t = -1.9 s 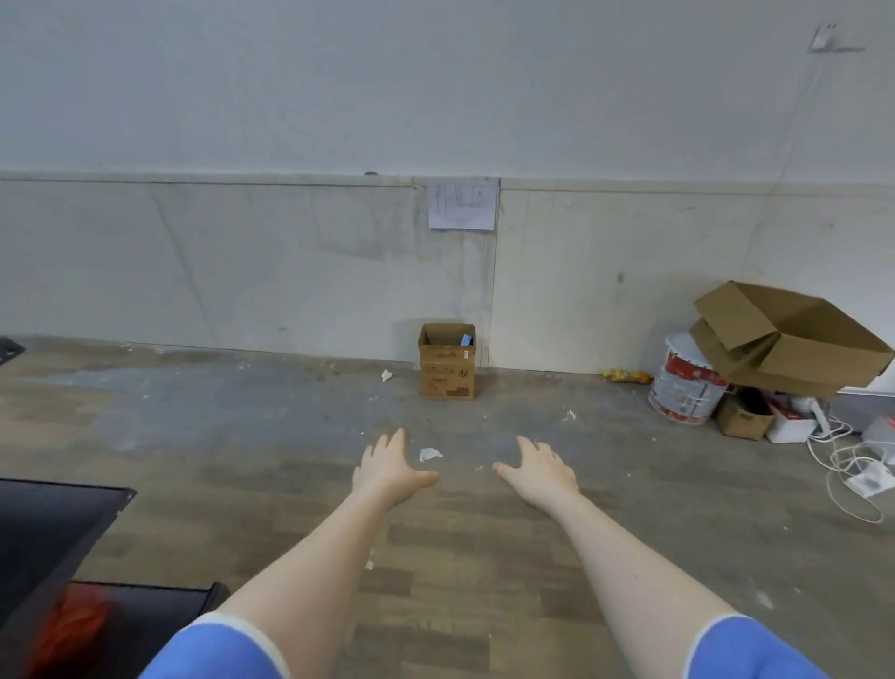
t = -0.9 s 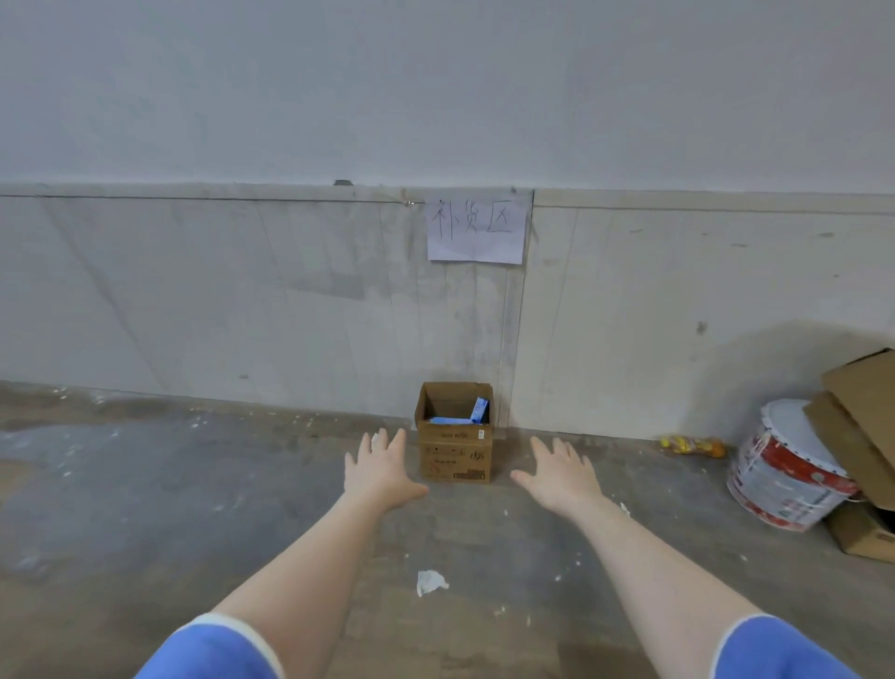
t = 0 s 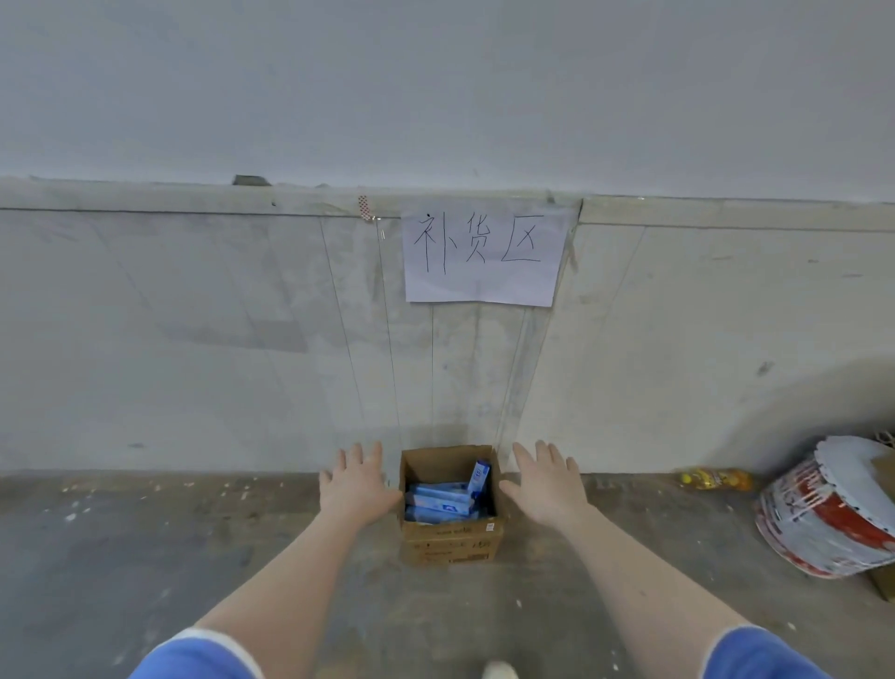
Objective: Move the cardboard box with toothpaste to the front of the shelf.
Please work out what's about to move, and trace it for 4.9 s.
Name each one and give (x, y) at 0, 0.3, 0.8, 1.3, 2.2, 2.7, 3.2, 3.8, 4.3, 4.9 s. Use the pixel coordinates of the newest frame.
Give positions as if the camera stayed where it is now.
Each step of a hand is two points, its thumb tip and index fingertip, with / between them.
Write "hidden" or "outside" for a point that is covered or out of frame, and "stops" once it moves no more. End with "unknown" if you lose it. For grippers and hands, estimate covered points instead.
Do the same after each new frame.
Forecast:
open cardboard box: (450, 505) (450, 505) (450, 505) (451, 501) (443, 498) (395, 453) (276, 470) (37, 541) outside outside
blue toothpaste box: hidden hidden hidden (443, 503) (437, 500) (393, 460) (265, 490) outside outside outside
pair of blue toothpaste boxes: hidden hidden hidden (441, 485) (435, 481) (384, 438) (247, 468) outside outside outside
left hand: (396, 481)/(376, 432) (407, 434)/(385, 400) (428, 441)/(417, 414) (412, 493)/(403, 467) (392, 482)/(391, 450) (316, 455)/(301, 409) (148, 518)/(111, 471) outside outside outside
right hand: (501, 474)/(516, 445) (500, 429)/(509, 405) (492, 438)/(501, 415) (487, 487)/(496, 457) (490, 475)/(489, 453) (453, 401)/(447, 387) (322, 387)/(311, 373) (69, 424)/(56, 416) outside outside

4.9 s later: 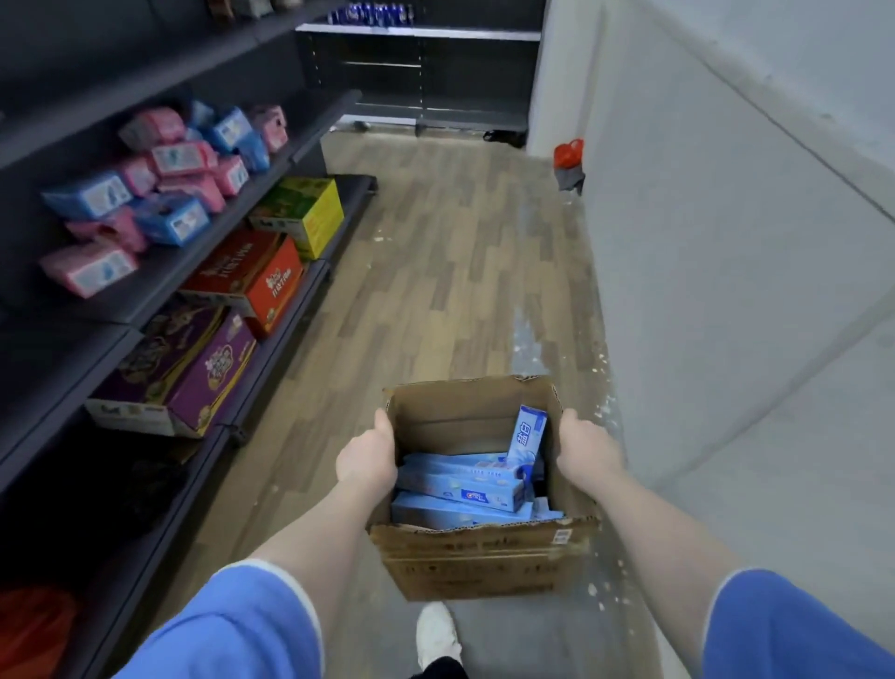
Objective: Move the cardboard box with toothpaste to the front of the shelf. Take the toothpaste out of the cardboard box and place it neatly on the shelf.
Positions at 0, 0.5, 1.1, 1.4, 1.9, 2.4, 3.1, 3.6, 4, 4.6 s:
open cardboard box: (475, 487) (431, 298) (421, 203) (399, 192) (368, 153) (355, 145) (336, 172) (338, 220) (336, 244) (334, 250)
blue toothpaste box: (460, 512) (420, 307) (420, 205) (397, 192) (373, 153) (366, 144) (344, 172) (345, 220) (342, 245) (342, 254)
pair of blue toothpaste boxes: (460, 482) (417, 319) (405, 238) (387, 227) (360, 194) (351, 190) (337, 215) (341, 258) (336, 278) (334, 286)
blue toothpaste box: hidden hidden hidden hidden hidden hidden (323, 189) (327, 234) (324, 256) (324, 264)
left hand: (375, 454)/(374, 399) (353, 283)/(343, 244) (361, 209)/(341, 182) (346, 197)/(328, 178) (329, 165)/(310, 155) (335, 163)/(317, 161) (317, 192)/(303, 191) (323, 240)/(307, 241) (322, 263)/(311, 266) (329, 267)/(307, 264)
right hand: (577, 446)/(572, 428) (499, 262)/(495, 254) (455, 168)/(449, 166) (427, 163)/(421, 161) (386, 133)/(378, 130) (362, 124)/(352, 124) (350, 154)/(341, 155) (350, 202)/(339, 204) (348, 226)/(337, 227) (348, 238)/(332, 232)

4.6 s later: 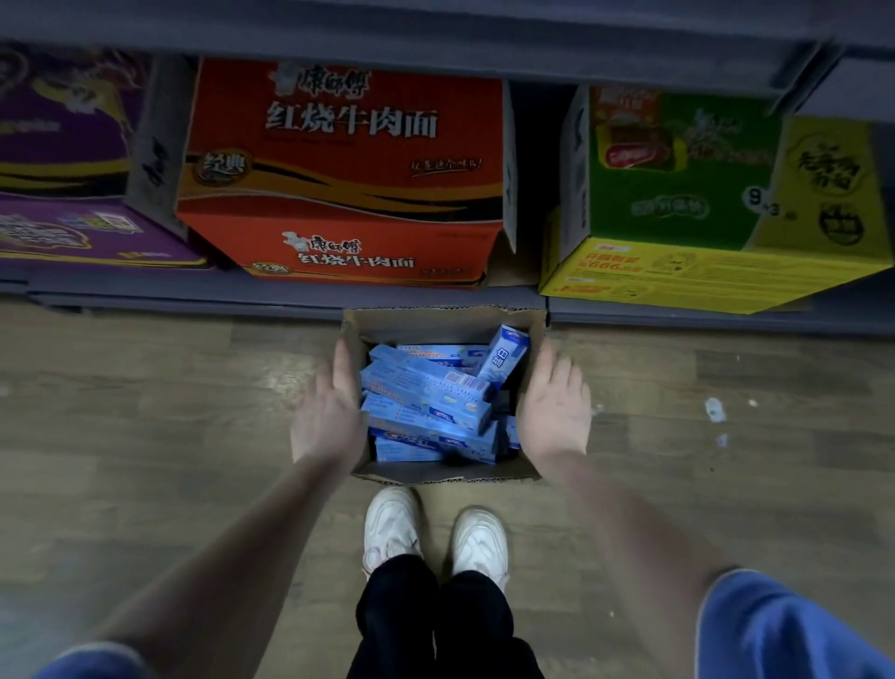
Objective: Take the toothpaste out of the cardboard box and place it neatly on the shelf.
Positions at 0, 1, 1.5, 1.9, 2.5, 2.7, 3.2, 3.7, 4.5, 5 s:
blue toothpaste box: (428, 424) (431, 406) (431, 396) (418, 388) (356, 245) hidden hidden hidden hidden hidden
blue toothpaste box: hidden (432, 430) (433, 424) (423, 421) (386, 372) hidden hidden hidden hidden hidden
left hand: (351, 405)/(332, 337) (407, 421)/(445, 364) (412, 421)/(435, 373) (386, 448)/(414, 375) (259, 455)/(346, 192) unknown
right hand: (536, 412)/(551, 352) (453, 440)/(469, 368) (463, 433)/(475, 395) (469, 428)/(483, 368) (579, 390)/(614, 164) unknown

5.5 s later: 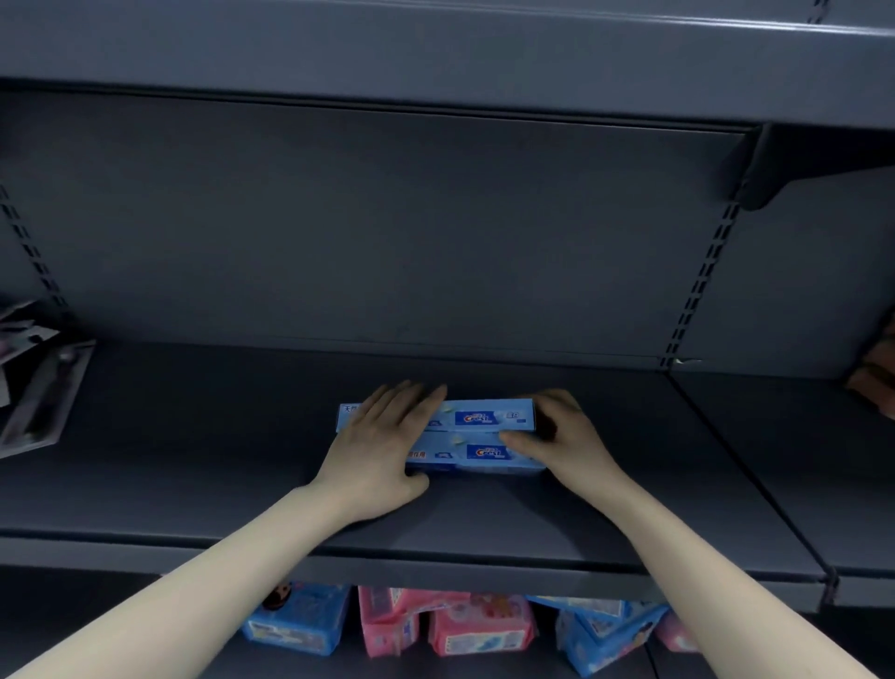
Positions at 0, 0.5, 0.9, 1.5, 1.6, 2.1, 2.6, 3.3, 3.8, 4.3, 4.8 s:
blue toothpaste box: (436, 417) (431, 396) (431, 366) (427, 352) (427, 351) stops
blue toothpaste box: (445, 452) (446, 442) (446, 440) (452, 440) (451, 441) (441, 436) (429, 396) (428, 365) stops
left hand: (429, 458)/(447, 375) (415, 468)/(432, 423) (410, 466)/(431, 424) (416, 455)/(436, 419) (414, 455)/(436, 417) (380, 447)/(375, 403) (359, 400)/(346, 364) (370, 365)/(359, 342) (365, 370)/(353, 340) (380, 394)/(352, 342) (425, 472)/(386, 403)
right hand: (501, 431)/(503, 403) (490, 397)/(492, 379) (479, 369)/(486, 361) (487, 352)/(501, 341) (493, 348)/(509, 337) (514, 448)/(504, 409) (493, 410)/(495, 381) (496, 371)/(502, 342) (494, 371)/(496, 342) (489, 384)/(510, 356) (522, 460)/(541, 426)

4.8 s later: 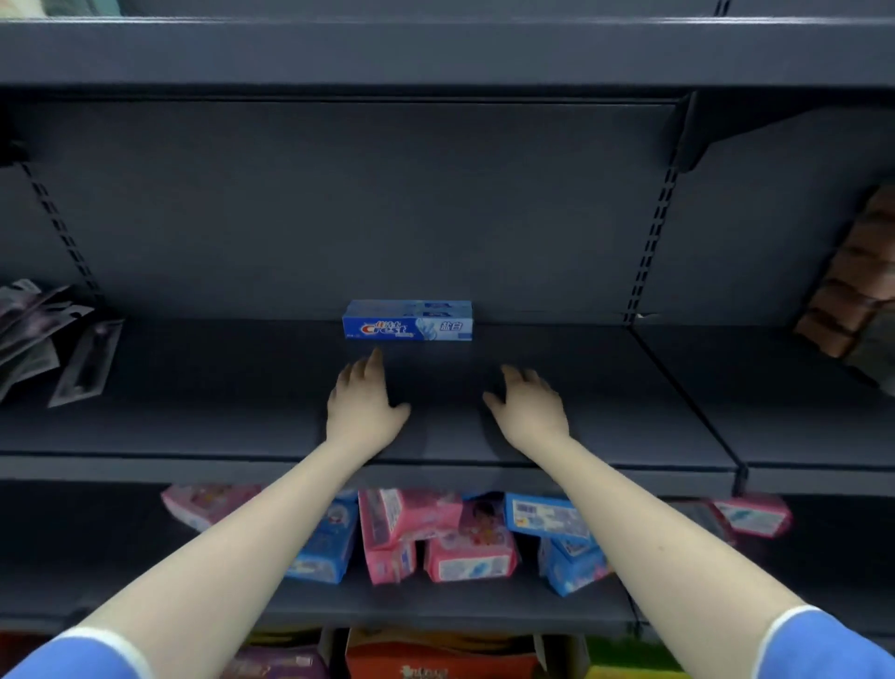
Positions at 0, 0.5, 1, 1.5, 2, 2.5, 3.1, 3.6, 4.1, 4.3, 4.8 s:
left hand: (406, 401)/(372, 347) (529, 631)/(512, 549) outside outside outside outside outside outside outside outside outside
right hand: (487, 389)/(506, 364) (589, 626)/(598, 569) outside outside outside outside outside outside outside outside outside

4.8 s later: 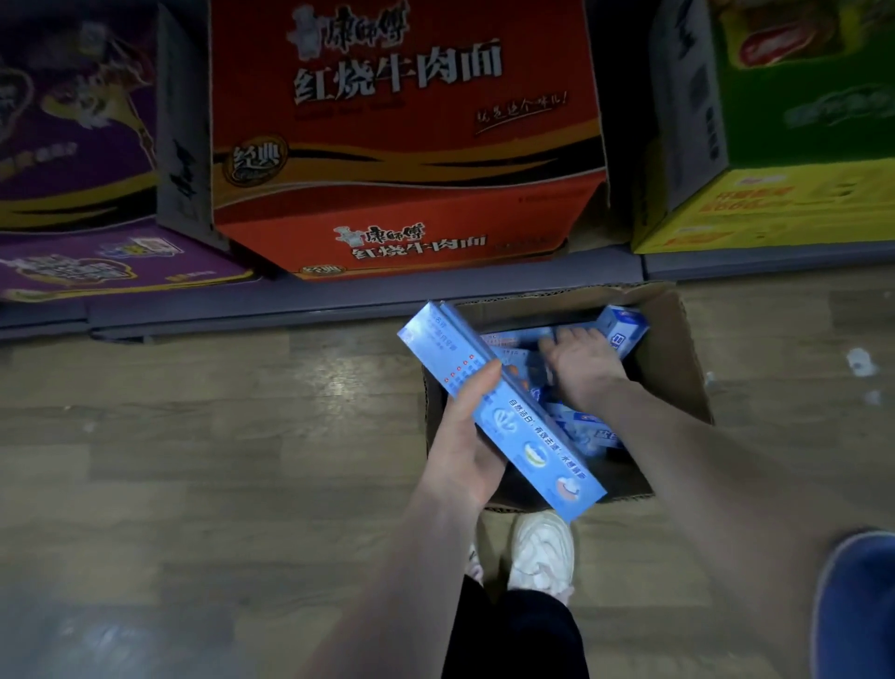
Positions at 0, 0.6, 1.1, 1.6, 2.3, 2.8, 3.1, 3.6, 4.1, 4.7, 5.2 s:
pair of blue toothpaste boxes: (502, 409) (524, 433) hidden hidden hidden hidden hidden hidden hidden hidden hidden
blue toothpaste box: (538, 337) (566, 367) hidden hidden hidden hidden hidden hidden hidden hidden hidden
left hand: (509, 371)/(516, 373) (504, 345)/(527, 343) unknown
right hand: (561, 372)/(548, 339) (636, 449)/(623, 380) unknown

